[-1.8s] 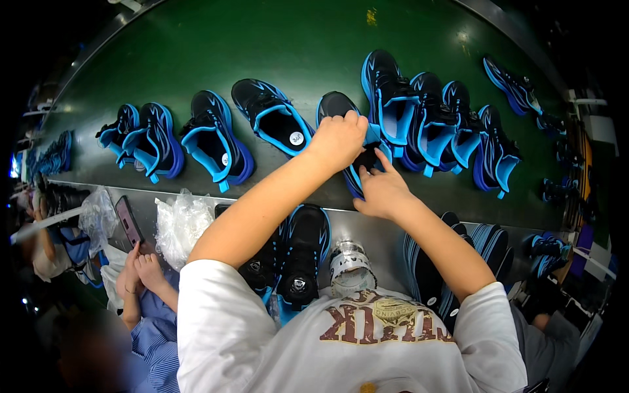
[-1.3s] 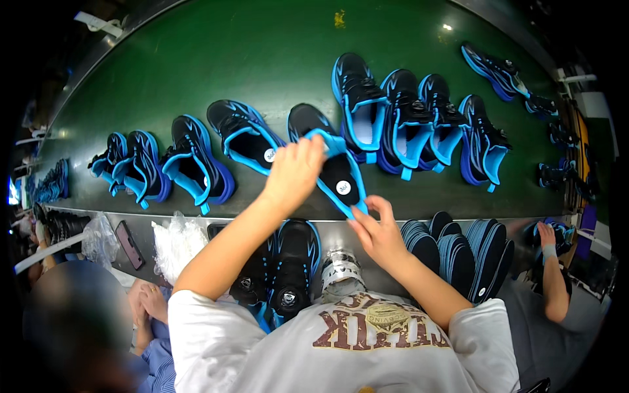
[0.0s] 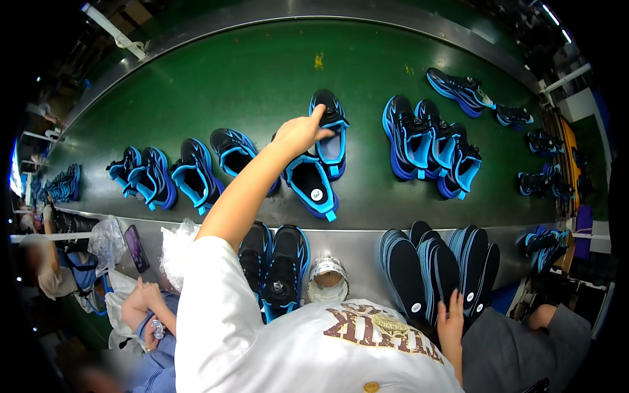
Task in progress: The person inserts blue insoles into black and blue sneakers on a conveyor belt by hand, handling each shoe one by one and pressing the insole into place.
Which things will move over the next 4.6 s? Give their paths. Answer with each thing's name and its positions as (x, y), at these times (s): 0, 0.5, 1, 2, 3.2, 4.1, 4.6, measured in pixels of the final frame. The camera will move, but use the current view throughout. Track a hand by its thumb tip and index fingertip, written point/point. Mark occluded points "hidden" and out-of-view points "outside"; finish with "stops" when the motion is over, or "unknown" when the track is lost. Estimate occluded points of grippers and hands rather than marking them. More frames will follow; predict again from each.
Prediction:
black and blue sneaker: (328, 133) (356, 166) (352, 163) (359, 161) (352, 167) (332, 166) (342, 162)
black-topped blue insole: (443, 275) (407, 200) (361, 167) hidden (363, 181) stops
black-topped blue insole: hidden hidden hidden hidden hidden (528, 312) (435, 270)
left hand: (330, 132)/(321, 111) (360, 136)/(346, 145) (356, 156)/(360, 150) (366, 137)/(360, 150) (349, 182)/(349, 173) (318, 134)/(311, 131) (377, 129)/(370, 127)
right hand: (444, 304)/(457, 289) (404, 193)/(410, 198) (365, 181)/(368, 171) (378, 177)/(382, 172) (378, 231)/(380, 222) outside (426, 301)/(439, 284)

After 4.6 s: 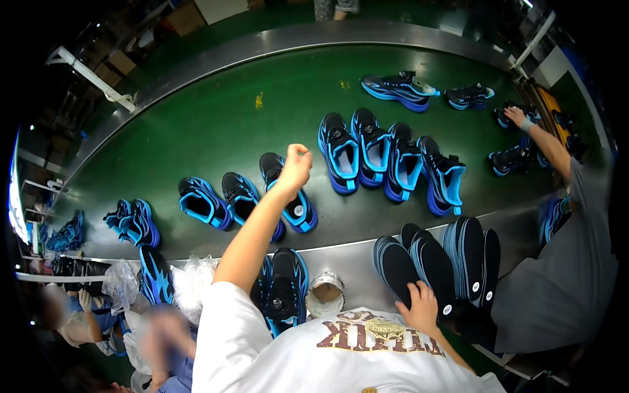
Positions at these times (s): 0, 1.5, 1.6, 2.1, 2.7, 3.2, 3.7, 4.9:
black and blue sneaker: (339, 152) (350, 190) (348, 188) (349, 189) (353, 189) (345, 187) (352, 188) (367, 181)
black-topped blue insole: (399, 271) (360, 194) (357, 193) (357, 195) (357, 197) (355, 198) (370, 191) (370, 191)
black-topped blue insole: hidden hidden hidden hidden hidden hidden (452, 246) (473, 260)
left hand: (312, 152)/(307, 152) (353, 172)/(346, 181) (351, 169)/(343, 180) (348, 172)/(338, 185) (346, 171)/(340, 184) (348, 180)/(338, 170) (355, 201)/(352, 195) (365, 131)/(351, 134)
right hand: (400, 305)/(410, 285) (365, 204)/(365, 202) (357, 205)/(358, 200) (368, 214)/(369, 213) (359, 212)/(361, 205) (364, 224)/(379, 225) (384, 248)/(386, 240) (475, 264)/(481, 242)

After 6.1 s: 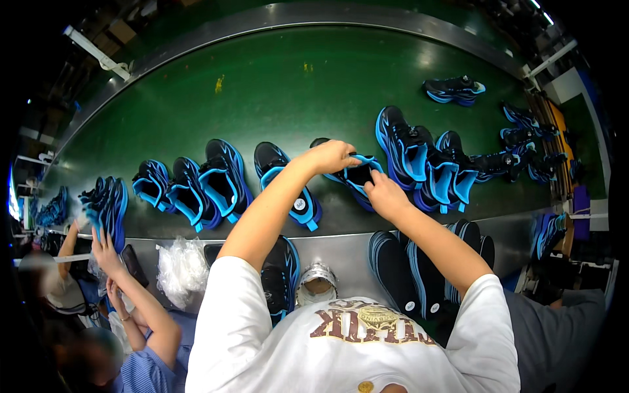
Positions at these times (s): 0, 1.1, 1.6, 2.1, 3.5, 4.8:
black and blue sneaker: (349, 175) (353, 173) (352, 171) (338, 172) (333, 165) (333, 165)
black and blue sneaker: (400, 147) (400, 147) (400, 147) (400, 147) (396, 174) (387, 176)
black-topped blue insole: hidden hidden hidden hidden (444, 187) (395, 180)
left hand: (358, 164)/(353, 158) (350, 148)/(337, 156) (351, 162)/(348, 154) (326, 177)/(323, 173) (402, 149)/(383, 150) (396, 152)/(384, 166)
right hand: (371, 191)/(370, 189) (371, 190)/(374, 187) (367, 207)/(376, 199) (361, 223)/(362, 210) (454, 211)/(455, 210) (398, 196)/(397, 194)

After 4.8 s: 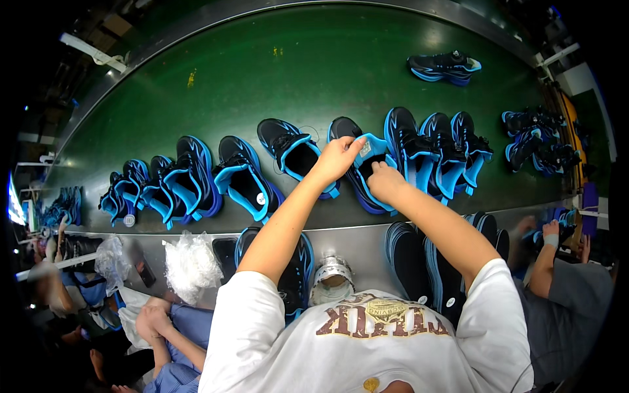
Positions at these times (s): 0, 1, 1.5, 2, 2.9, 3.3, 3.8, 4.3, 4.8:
black and blue sneaker: (409, 150) (409, 150) (409, 150) (409, 150) (409, 150) (409, 150) (409, 160) (411, 166) (410, 168)
black and blue sneaker: (442, 154) (442, 154) (442, 154) (442, 154) (450, 141) stops
black-topped blue insole: hidden hidden hidden hidden (469, 263) (469, 263) (516, 210) (418, 168) (419, 173)
left hand: (365, 139)/(354, 154) (376, 142)/(362, 150) (369, 137)/(354, 139) (364, 160)/(360, 150) (336, 131)/(344, 137) (357, 116)/(353, 134) (423, 145)/(410, 131) (421, 141)/(403, 147) (420, 141)/(402, 154)
right hand: (376, 187)/(376, 184) (361, 178)/(353, 169) (373, 191)/(371, 180) (386, 218)/(388, 206) (461, 177)/(465, 164) (471, 270)/(482, 250) (514, 236)/(513, 227) (413, 178)/(417, 180) (422, 194)/(421, 193)

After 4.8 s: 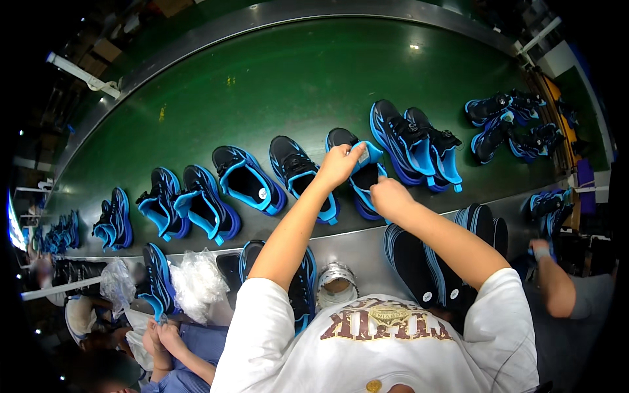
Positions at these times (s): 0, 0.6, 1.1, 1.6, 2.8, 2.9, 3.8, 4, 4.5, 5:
black and blue sneaker: (401, 141) (401, 141) (401, 141) (401, 141) (401, 141) (401, 141) (398, 159) (395, 160) stops
black-topped blue insole: hidden hidden hidden hidden (441, 254) (448, 254) (427, 163) (417, 159) (414, 160) (409, 162)
left hand: (364, 146)/(350, 161) (360, 151)/(346, 164) (357, 149)/(341, 139) (355, 171)/(347, 158) (374, 126)/(370, 136) (414, 134)/(397, 128) (405, 131)/(390, 146) (406, 132)/(390, 145) (406, 134)/(394, 148) (404, 136)/(392, 152)
right hand: (377, 199)/(377, 198) (374, 195)/(373, 192) (372, 202)/(371, 197) (381, 216)/(382, 209) (431, 291)/(441, 277) (438, 292)/(448, 273) (422, 178)/(422, 178) (405, 171)/(405, 167) (411, 177)/(410, 177) (406, 180)/(403, 176)

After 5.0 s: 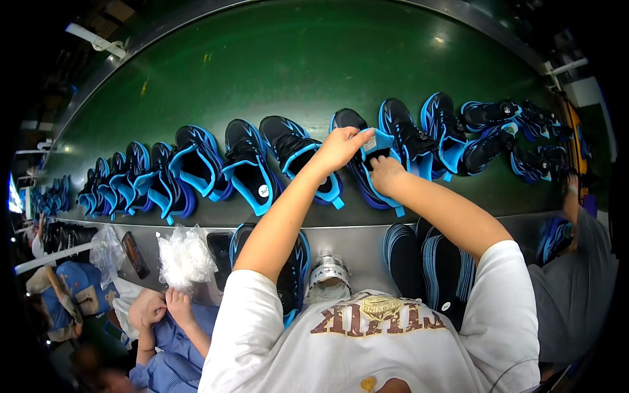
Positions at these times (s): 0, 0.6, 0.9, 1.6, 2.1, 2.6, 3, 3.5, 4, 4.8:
black and blue sneaker: (407, 140) (407, 140) (407, 140) (407, 140) (408, 152) (406, 163) (403, 161) (399, 160) (400, 164) (399, 166)
black-topped blue insole: (374, 162) (379, 172) (386, 175) stops
black-topped blue insole: hidden hidden (451, 256) (457, 265) (503, 233) (417, 166) (414, 167) (407, 165) (403, 167) (419, 189)
left hand: (372, 132)/(359, 147) (369, 146)/(366, 133) (365, 168)/(362, 160) (346, 126)/(348, 130) (428, 158)/(408, 142) (422, 136)/(399, 138) (421, 137)/(399, 145) (419, 139)/(396, 148) (414, 143)/(397, 135) (403, 180)/(402, 177)
right hand: (376, 180)/(375, 174) (375, 197)/(379, 185) (389, 227)/(391, 214) (454, 278)/(468, 259) (501, 252)/(502, 241) (421, 178)/(423, 179) (419, 189)/(423, 182) (408, 178)/(408, 175) (409, 186)/(408, 182) (422, 231)/(425, 221)

